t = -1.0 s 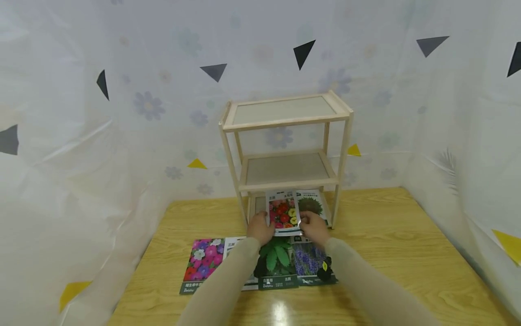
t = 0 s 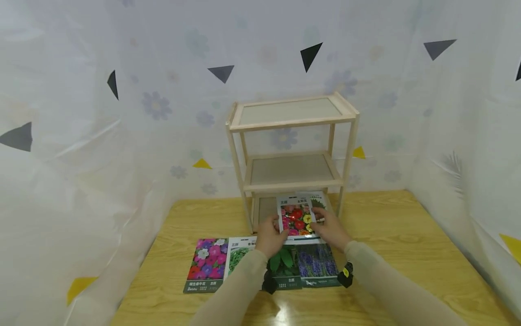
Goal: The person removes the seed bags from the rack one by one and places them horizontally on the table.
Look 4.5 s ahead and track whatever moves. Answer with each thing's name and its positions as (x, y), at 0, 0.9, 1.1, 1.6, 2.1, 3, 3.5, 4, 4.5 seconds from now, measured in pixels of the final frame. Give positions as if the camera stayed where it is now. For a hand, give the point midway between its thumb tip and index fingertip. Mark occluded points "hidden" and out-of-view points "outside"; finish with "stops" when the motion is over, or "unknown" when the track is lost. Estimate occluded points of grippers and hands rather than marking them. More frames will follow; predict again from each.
seed packet with red and yellow flowers: (296, 218) (313, 229) (320, 234) (337, 250) (347, 255) (359, 259) stops
left hand: (286, 222) (306, 239) (315, 248) (330, 267) (341, 275) (355, 280) (355, 278) (353, 281) (352, 280)
right hand: (313, 216) (329, 225) (335, 229) (350, 244) (361, 251) (373, 256) stops

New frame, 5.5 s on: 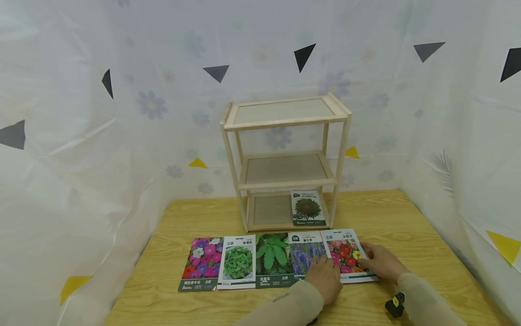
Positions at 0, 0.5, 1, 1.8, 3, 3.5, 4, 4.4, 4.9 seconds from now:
left hand: (344, 277) (342, 272) (309, 234) (303, 217) (301, 224) (300, 223) (297, 220) stops
right hand: (361, 252) (365, 247) (338, 235) (312, 213) stops

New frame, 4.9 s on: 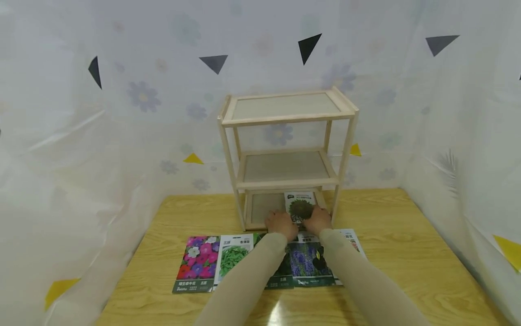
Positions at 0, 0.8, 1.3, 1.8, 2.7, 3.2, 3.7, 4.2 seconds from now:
seed packet with green sunflower head: (301, 210) (300, 216) (306, 229) (312, 237) (341, 255) (363, 256) (373, 257) (379, 255)
left hand: (294, 222) (296, 233) (301, 243) (302, 242) (329, 261) (354, 267) (365, 273) (375, 274)
right hand: (312, 214) (313, 219) (321, 227) (328, 236) (353, 243) (372, 241) (381, 242) (388, 240)

